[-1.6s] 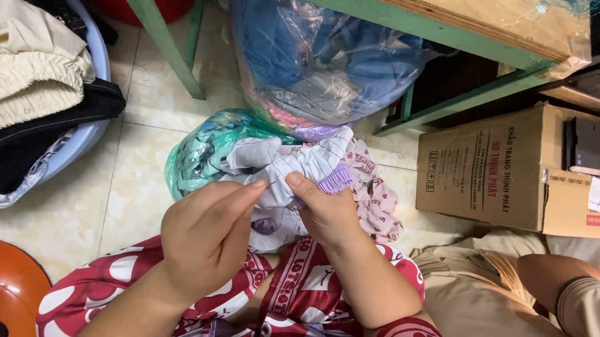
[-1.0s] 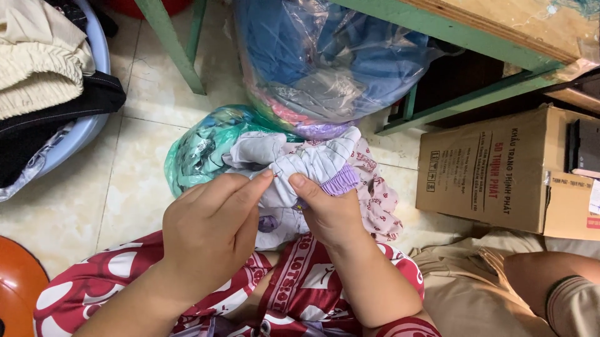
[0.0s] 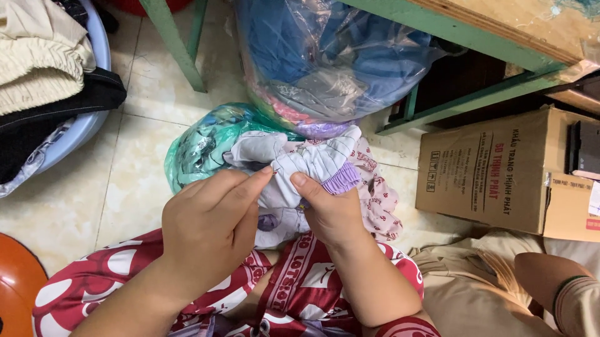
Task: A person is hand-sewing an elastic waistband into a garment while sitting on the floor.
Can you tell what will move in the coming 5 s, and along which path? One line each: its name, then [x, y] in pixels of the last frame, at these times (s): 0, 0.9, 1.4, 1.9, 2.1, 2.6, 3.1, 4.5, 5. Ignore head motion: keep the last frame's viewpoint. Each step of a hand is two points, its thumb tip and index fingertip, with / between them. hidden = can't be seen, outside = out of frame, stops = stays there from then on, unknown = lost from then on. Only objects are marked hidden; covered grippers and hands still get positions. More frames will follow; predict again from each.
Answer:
pale lavender garment with purple elastic waistband: [298, 168] [287, 171] [273, 167] [272, 172] [293, 170] [298, 167] [298, 166] [299, 167] [293, 167]
small cream-handled seam ripper: hidden hidden [208, 162] [209, 169] [227, 177] hidden hidden hidden hidden
left hand: [252, 197]/[269, 171] [241, 161]/[248, 143] [243, 163]/[240, 154] [236, 155]/[236, 149] [242, 170]/[249, 153] [257, 199]/[269, 174] [257, 199]/[271, 173] [259, 193]/[269, 176] [259, 208]/[270, 189]
right hand: [297, 184]/[303, 145] [282, 188]/[285, 157] [272, 196]/[276, 158] [270, 183]/[274, 149] [292, 170]/[296, 142] [299, 183]/[305, 138] [301, 181]/[304, 140] [298, 183]/[300, 144] [292, 179]/[297, 156]

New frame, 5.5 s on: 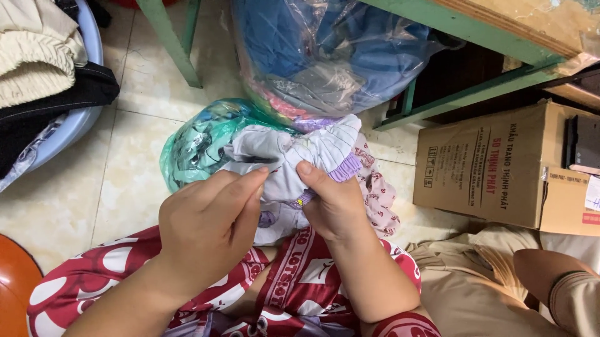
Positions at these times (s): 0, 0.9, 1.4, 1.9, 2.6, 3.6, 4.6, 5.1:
pale lavender garment with purple elastic waistband: [298, 163] [295, 162] [300, 161] [299, 161] [297, 162] [298, 162] [298, 163] [285, 168]
small cream-handled seam ripper: hidden hidden hidden hidden hidden hidden [266, 189] [238, 199]
left hand: [253, 188]/[263, 168] [260, 193]/[272, 173] [258, 189]/[268, 170] [258, 189]/[269, 172] [266, 209]/[278, 194] [265, 200]/[278, 181] [268, 189]/[269, 170] [256, 199]/[255, 192]
right hand: [301, 173]/[304, 135] [297, 178]/[297, 143] [306, 173]/[301, 139] [303, 176]/[303, 142] [302, 175]/[302, 143] [300, 180]/[302, 146] [292, 182]/[293, 145] [284, 186]/[286, 152]

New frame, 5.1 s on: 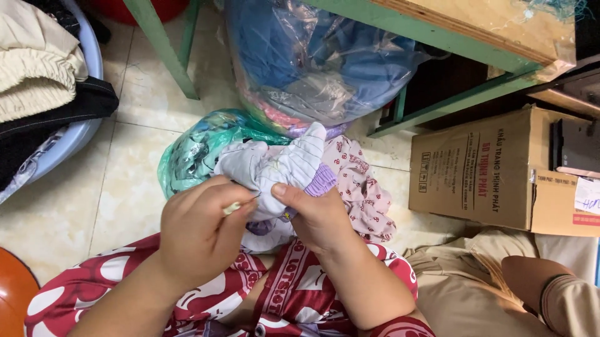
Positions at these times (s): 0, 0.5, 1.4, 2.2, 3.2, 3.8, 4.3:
pale lavender garment with purple elastic waistband: [279, 176] [283, 175] [272, 178] [292, 175] stops
small cream-handled seam ripper: [233, 207] [227, 195] [215, 175] hidden hidden hidden hidden
left hand: [252, 206]/[250, 200] [251, 174]/[261, 177] [239, 161]/[234, 166] [253, 207]/[260, 190] [254, 203]/[262, 187] [249, 207]/[259, 186] [248, 208]/[260, 189]
right hand: [279, 194]/[280, 160] [282, 188]/[288, 154] [265, 190]/[274, 151] [292, 190]/[295, 160] [292, 190]/[295, 157] [290, 192]/[294, 160] [290, 193]/[297, 147]

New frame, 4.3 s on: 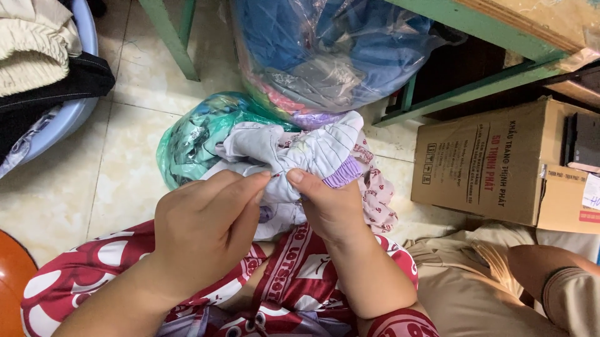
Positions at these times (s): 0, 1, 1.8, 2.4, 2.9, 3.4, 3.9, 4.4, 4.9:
left hand: [252, 195]/[265, 174] [263, 193]/[274, 178] [257, 196]/[268, 177] [257, 198]/[270, 178] [267, 198]/[277, 182] [259, 200]/[270, 179] [257, 200]/[268, 183] [254, 204]/[266, 182] [257, 206]/[269, 184]
right hand: [294, 181]/[303, 132] [299, 181]/[303, 147] [302, 178]/[310, 138] [301, 180]/[310, 142] [299, 180]/[302, 147] [302, 183]/[311, 140] [301, 183]/[311, 145] stops

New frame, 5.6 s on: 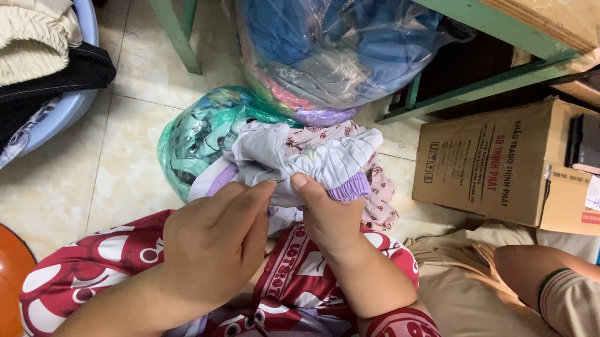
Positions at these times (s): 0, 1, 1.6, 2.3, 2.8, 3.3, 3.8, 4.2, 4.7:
pale lavender garment with purple elastic waistband: [301, 168] [301, 164] [306, 166] [299, 165] [296, 166] [293, 163] [284, 166] [280, 168] [276, 163]
small cream-handled seam ripper: hidden hidden [277, 182] [263, 183] [254, 183] [217, 171] [202, 146] [220, 162] [223, 181]
left hand: [261, 203]/[269, 183] [275, 195]/[284, 179] [267, 199]/[282, 180] [272, 197]/[280, 183] [274, 190]/[273, 162] [240, 171]/[242, 166] [232, 147]/[237, 138] [250, 160]/[257, 163] [250, 162]/[261, 165]
right hand: [303, 183]/[315, 154] [311, 180]/[316, 144] [312, 183]/[327, 142] [304, 187]/[310, 148] [294, 188]/[301, 154] [299, 174]/[307, 141] [273, 190]/[280, 151] [268, 189]/[277, 156] [275, 184]/[276, 150]

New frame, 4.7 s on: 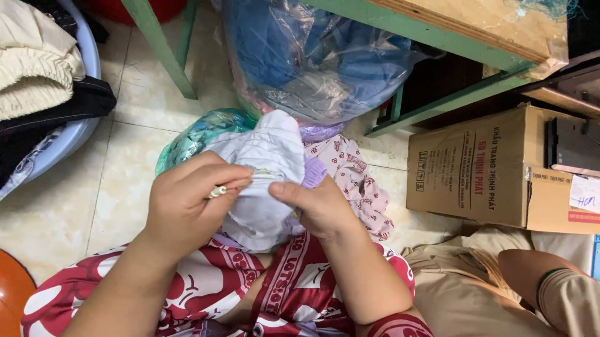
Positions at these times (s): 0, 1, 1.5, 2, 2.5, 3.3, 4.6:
pale lavender garment with purple elastic waistband: [268, 173] [283, 168] [285, 168] [285, 169] [285, 169] [286, 169] [274, 175]
small cream-handled seam ripper: [218, 191] [245, 199] hidden hidden hidden hidden [222, 177]
left hand: [243, 173]/[253, 176] [252, 205]/[253, 178] [253, 202]/[256, 175] [253, 201]/[257, 176] [256, 198]/[260, 174] [256, 199]/[260, 175] [242, 176]/[241, 168]
right hand: [268, 193]/[269, 162] [290, 186]/[285, 151] [291, 187]/[283, 150] [291, 187]/[288, 147] [292, 186]/[287, 148] [293, 185]/[289, 148] [273, 196]/[272, 163]

